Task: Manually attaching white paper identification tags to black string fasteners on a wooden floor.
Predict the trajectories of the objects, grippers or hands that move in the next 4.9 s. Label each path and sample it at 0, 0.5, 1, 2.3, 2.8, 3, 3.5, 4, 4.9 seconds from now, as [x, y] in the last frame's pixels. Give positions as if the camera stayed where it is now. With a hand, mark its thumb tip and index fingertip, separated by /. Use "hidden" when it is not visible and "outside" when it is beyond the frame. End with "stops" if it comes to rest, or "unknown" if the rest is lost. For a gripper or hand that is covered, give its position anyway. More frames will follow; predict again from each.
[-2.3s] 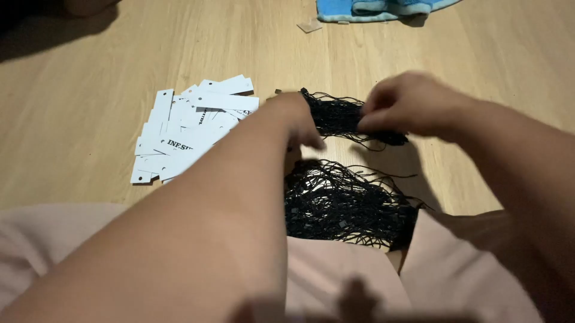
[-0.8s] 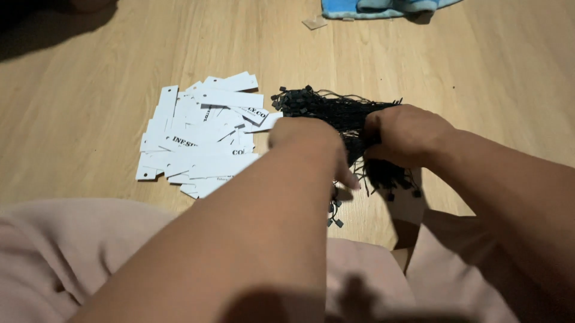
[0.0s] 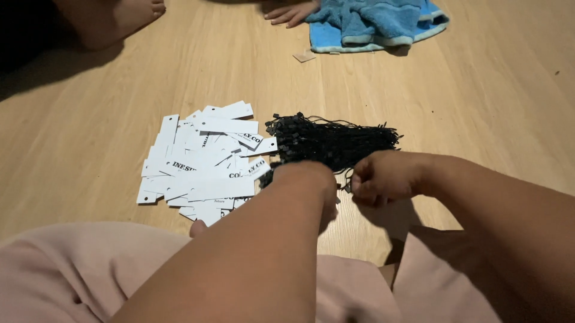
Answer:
white paper tag: [222, 187] [222, 187] [222, 187] hidden hidden hidden [337, 184] [331, 175] [323, 160]
black string fastener: hidden hidden hidden hidden hidden hidden [336, 159] [364, 123] [337, 132]
left hand: [320, 227]/[318, 211] [355, 220]/[353, 211] [336, 195]/[337, 205] [234, 176]/[234, 178] [246, 159]/[248, 166] [285, 152]/[288, 156] [332, 172]/[335, 175] [293, 156]/[290, 158] [301, 140]/[303, 129]
right hand: [355, 192]/[362, 200] [362, 194]/[362, 198] [357, 191]/[355, 194] [322, 170]/[321, 174] [326, 163]/[329, 174] [333, 169]/[335, 174] [344, 165]/[347, 170] [393, 99]/[385, 107] [350, 147]/[352, 148]

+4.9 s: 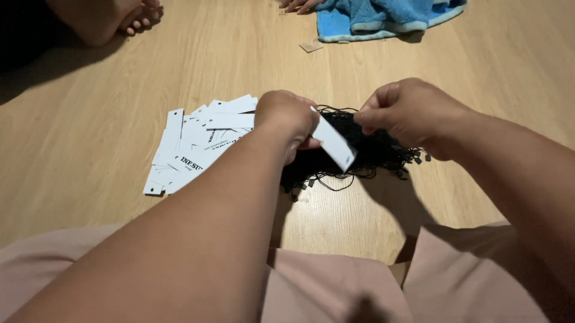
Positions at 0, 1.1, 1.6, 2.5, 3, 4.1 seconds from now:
white paper tag: [331, 140] [335, 115] [337, 155] [308, 124] [314, 133] [330, 148]
black string fastener: [346, 110] hidden hidden [313, 92] [329, 109] [349, 117]
left hand: [309, 120]/[311, 110] [306, 109]/[297, 107] [336, 155]/[327, 146] [308, 111]/[304, 111] [317, 121]/[315, 115] [345, 132]/[346, 127]
right hand: [361, 126]/[362, 128] [367, 124]/[376, 129] [354, 138]/[358, 121] [390, 182]/[381, 167] [362, 150]/[363, 141] [339, 134]/[338, 125]

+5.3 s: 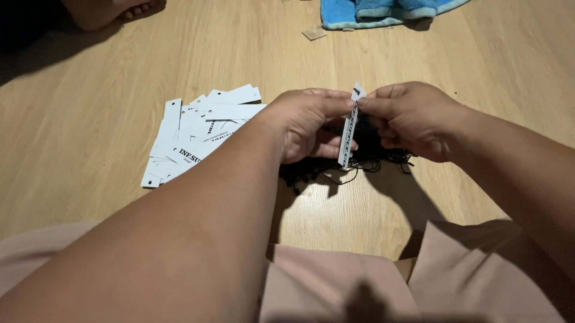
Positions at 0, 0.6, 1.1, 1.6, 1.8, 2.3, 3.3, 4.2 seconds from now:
white paper tag: [350, 127] [329, 126] [346, 113] [339, 137] [339, 129] [351, 125] [333, 122] [428, 114]
black string fastener: [358, 92] [346, 97] [351, 95] [356, 92] [355, 96] [361, 92] [347, 96] [428, 89]
left hand: [353, 103]/[346, 99] [345, 113]/[336, 111] [358, 112]/[351, 116] [359, 104]/[344, 101] [360, 115]/[343, 117] [350, 97]/[348, 109] [335, 100]/[329, 103] [274, 124]/[276, 128]
right hand: [363, 105]/[363, 115] [351, 117]/[353, 125] [351, 108]/[357, 122] [353, 117]/[356, 128] [349, 120]/[354, 129] [360, 112]/[362, 123] [347, 114]/[351, 121] [441, 99]/[440, 111]

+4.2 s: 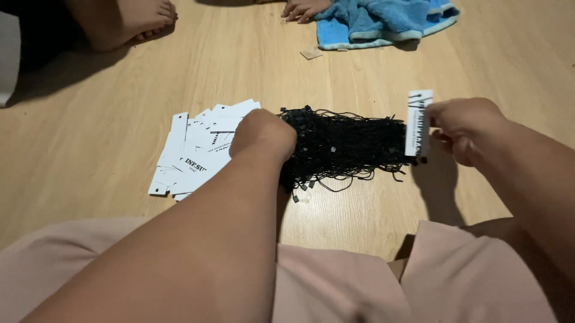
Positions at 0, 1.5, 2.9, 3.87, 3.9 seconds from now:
white paper tag: [418, 124] [451, 174] stops
black string fastener: [417, 101] [471, 137] [471, 137] hidden hidden
left hand: [275, 134]/[277, 138] [292, 150]/[298, 154] [294, 111]/[305, 119] [254, 136]/[236, 122] [252, 144]/[229, 123]
right hand: [430, 111]/[430, 122] [351, 153]/[345, 147] [351, 132]/[341, 101] [391, 87]/[393, 91] [393, 88]/[400, 93]

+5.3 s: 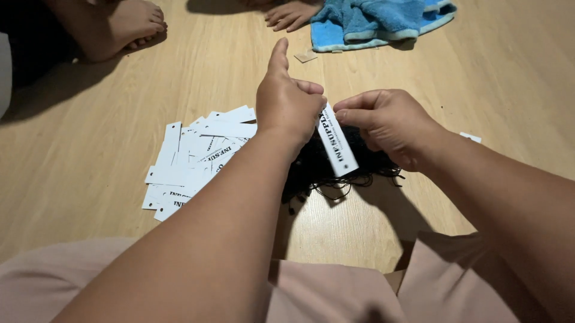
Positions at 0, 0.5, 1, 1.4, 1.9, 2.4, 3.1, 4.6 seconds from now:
white paper tag: [335, 140] [361, 158] [333, 103] [329, 121] [339, 146] [330, 153] [354, 163] [319, 136]
black string fastener: [331, 109] [337, 125] hidden hidden hidden [338, 118] [344, 110] [334, 116]
left hand: [314, 104]/[279, 42] [331, 124]/[302, 94] [328, 132]/[356, 121] [321, 108]/[327, 102] [346, 126]/[342, 139] [332, 118]/[337, 124] [334, 108]/[340, 116] [320, 114]/[321, 107]
right hand: [341, 116]/[336, 116] [340, 117]/[343, 111] [351, 124]/[352, 122] [364, 89]/[358, 90] [351, 120]/[354, 104] [342, 118]/[344, 105] [338, 123]/[339, 125] [338, 129]/[339, 126]

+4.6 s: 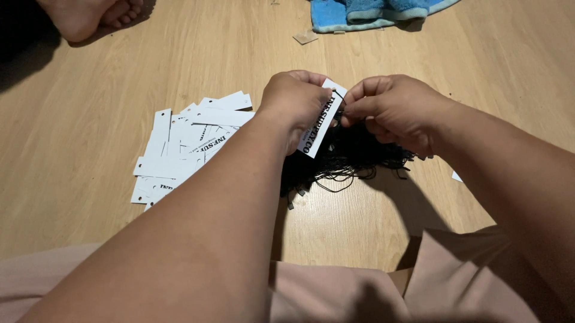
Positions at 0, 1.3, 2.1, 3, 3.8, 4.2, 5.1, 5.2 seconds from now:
white paper tag: [322, 118] [313, 146] [319, 141] [309, 151] [318, 132] [322, 122] [458, 146] [465, 149]
black string fastener: [340, 97] hidden hidden hidden [345, 84] [392, 100] [462, 123] [466, 125]
left hand: [324, 95]/[325, 87] [347, 85]/[353, 109] [347, 83]/[358, 107] [359, 87]/[358, 117] [362, 83]/[366, 111] [348, 70]/[356, 94] [228, 127]/[224, 131] [231, 134]/[226, 131]
right hand: [344, 112]/[344, 108] [337, 93]/[346, 100] [335, 104]/[345, 102] [346, 107]/[340, 105] [352, 97]/[344, 96] [353, 83]/[353, 91] [477, 137]/[472, 146] [477, 129]/[477, 135]

